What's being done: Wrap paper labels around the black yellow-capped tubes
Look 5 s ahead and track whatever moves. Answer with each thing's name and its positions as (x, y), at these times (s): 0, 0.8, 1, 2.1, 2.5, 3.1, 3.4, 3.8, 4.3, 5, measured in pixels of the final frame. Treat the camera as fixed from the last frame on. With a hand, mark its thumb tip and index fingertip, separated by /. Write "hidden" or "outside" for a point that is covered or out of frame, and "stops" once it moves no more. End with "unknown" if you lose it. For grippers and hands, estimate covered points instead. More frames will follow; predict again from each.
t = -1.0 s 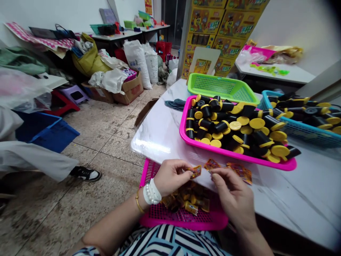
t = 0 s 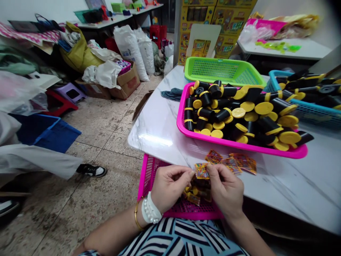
orange printed sleeve label: (202, 171) (187, 167) (188, 162) (193, 165) (196, 168) (190, 169) (197, 168) (200, 169) (198, 185) (191, 192)
black yellow-capped tube: hidden hidden hidden (208, 169) (208, 172) (201, 174) (199, 171) (202, 170) (200, 186) (191, 194)
left hand: (193, 173)/(196, 175) (187, 163)/(185, 168) (185, 161)/(182, 164) (191, 161)/(188, 165) (192, 163)/(190, 168) (199, 175)/(196, 165) (207, 174)/(204, 165) (205, 177)/(203, 167) (197, 175)/(199, 183) (194, 176)/(192, 187)
right hand: (208, 167)/(206, 175) (216, 143)/(211, 135) (225, 118)/(219, 109) (212, 173)/(207, 162) (211, 174)/(205, 166) (208, 179)/(203, 166) (207, 177)/(207, 168) (205, 178)/(207, 168) (204, 190)/(199, 179) (201, 194)/(196, 188)

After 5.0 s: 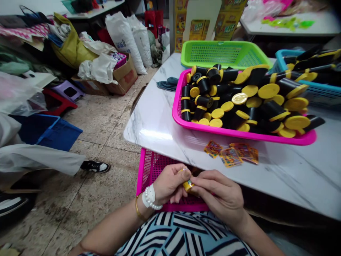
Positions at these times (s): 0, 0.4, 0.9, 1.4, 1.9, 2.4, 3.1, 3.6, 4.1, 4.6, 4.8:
orange printed sleeve label: (213, 149) (213, 149) (209, 151) (199, 170) (204, 159) (198, 157) (201, 156) (191, 154) (186, 137) (190, 140) (188, 139)
black yellow-capped tube: hidden hidden hidden hidden hidden hidden hidden hidden hidden (221, 86) (225, 115)
left hand: (192, 167)/(191, 178) (194, 176)/(191, 172) (206, 165)/(200, 156) (202, 159)/(202, 157) (194, 161)/(198, 161) (194, 160)/(193, 159) (187, 154)/(183, 153) (192, 160)/(190, 158) (183, 137)/(187, 144) (187, 139)/(186, 146) (187, 138)/(188, 142)
right hand: (199, 185)/(193, 179) (212, 151)/(212, 154) (213, 149)/(212, 151) (203, 162)/(202, 163) (210, 157)/(209, 166) (201, 162)/(201, 167) (203, 159)/(203, 164) (195, 161)/(195, 168) (208, 69)/(212, 69) (214, 94)/(219, 81) (224, 121)/(234, 96)

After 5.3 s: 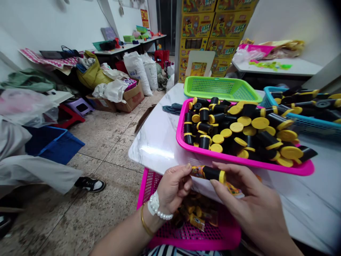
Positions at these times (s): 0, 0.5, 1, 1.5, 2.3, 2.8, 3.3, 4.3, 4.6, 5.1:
orange printed sleeve label: (198, 171) (196, 177) (197, 180) (200, 179) (198, 191) (199, 194) (203, 200) (199, 201) (199, 200) hidden
black yellow-capped tube: (214, 174) (214, 181) (215, 186) (213, 183) (202, 193) (202, 196) (206, 202) (200, 204) (199, 203) hidden
left hand: (194, 166)/(191, 175) (191, 173)/(189, 178) (193, 171)/(192, 178) (196, 174)/(195, 177) (206, 190)/(202, 184) (205, 190)/(201, 192) (204, 194)/(202, 196) (200, 198)/(203, 208) (201, 200)/(203, 212) (197, 205)/(197, 199)
right hand: (215, 181)/(219, 170) (215, 187)/(218, 175) (216, 190)/(217, 181) (214, 188)/(218, 178) (212, 203)/(210, 191) (209, 208)/(208, 193) (210, 208)/(206, 193) (208, 216)/(204, 207) (207, 213)/(202, 205) (234, 193)/(233, 190)

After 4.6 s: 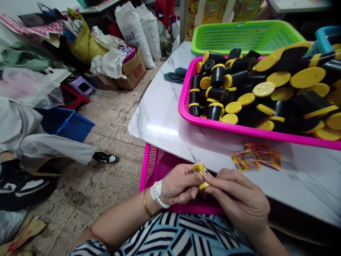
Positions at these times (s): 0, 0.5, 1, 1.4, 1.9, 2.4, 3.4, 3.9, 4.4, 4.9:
orange printed sleeve label: (245, 161) (241, 159) (228, 165) (223, 151) (230, 150) (214, 177) (192, 197) (177, 183) (192, 175) (198, 170)
black yellow-capped tube: hidden hidden hidden hidden hidden hidden hidden hidden (212, 190) (219, 176)
left hand: (203, 176)/(204, 185) (199, 179)/(199, 173) (222, 169)/(220, 171) (223, 156)/(222, 160) (219, 148)/(219, 139) (198, 168)/(199, 177) (192, 198)/(193, 197) (177, 186)/(176, 177) (190, 174)/(189, 172) (193, 167)/(195, 169)
right hand: (208, 188)/(203, 180) (242, 168)/(241, 166) (231, 171)/(235, 153) (228, 153)/(226, 156) (235, 155)/(231, 158) (221, 171)/(222, 188) (195, 207)/(195, 209) (193, 105)/(211, 98) (220, 203)/(213, 171) (220, 183)/(221, 165)

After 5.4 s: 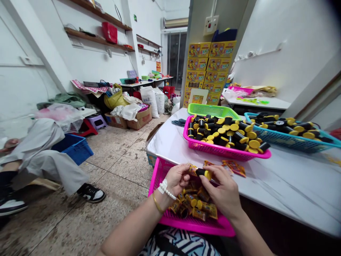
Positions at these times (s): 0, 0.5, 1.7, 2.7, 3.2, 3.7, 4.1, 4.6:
orange printed sleeve label: (192, 170) (195, 169) (196, 201) (198, 197) (198, 197) (197, 200) (195, 196) (193, 204)
black yellow-capped tube: (203, 174) (205, 171) (201, 204) (199, 198) (198, 198) (197, 201) (197, 197) (194, 205)
left hand: (193, 165)/(191, 168) (194, 165)/(193, 167) (200, 199)/(198, 198) (199, 190)/(196, 192) (204, 204)/(201, 195) (201, 205)/(200, 197) (197, 196)/(196, 189) (196, 203)/(195, 201)
right hand: (204, 176)/(203, 169) (205, 170)/(206, 166) (203, 210)/(203, 197) (202, 196)/(199, 193) (202, 201)/(200, 197) (200, 204)/(199, 199) (199, 204)/(200, 198) (198, 205)/(197, 204)

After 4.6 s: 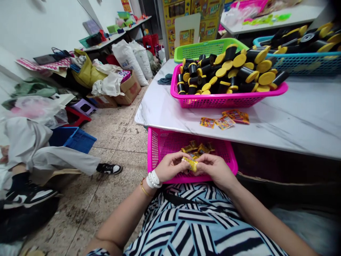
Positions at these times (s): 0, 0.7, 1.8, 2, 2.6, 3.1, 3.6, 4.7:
orange printed sleeve label: (207, 122) (207, 122) (204, 143) (205, 146) (182, 146) (188, 132) (196, 126) (192, 133)
black yellow-capped tube: hidden hidden hidden hidden hidden (224, 80) (211, 124) (202, 133)
left hand: (192, 164)/(193, 161) (190, 152)/(184, 148) (194, 142)/(196, 148) (194, 143)/(196, 148) (185, 144)/(185, 148) (188, 131)/(188, 132) (193, 125)/(193, 126) (186, 130)/(187, 129)
right hand: (195, 164)/(195, 163) (205, 147)/(201, 141) (208, 139)/(207, 149) (209, 142)/(207, 150) (202, 125)/(202, 132) (218, 89)/(224, 77) (210, 124)/(211, 118) (199, 138)/(204, 130)

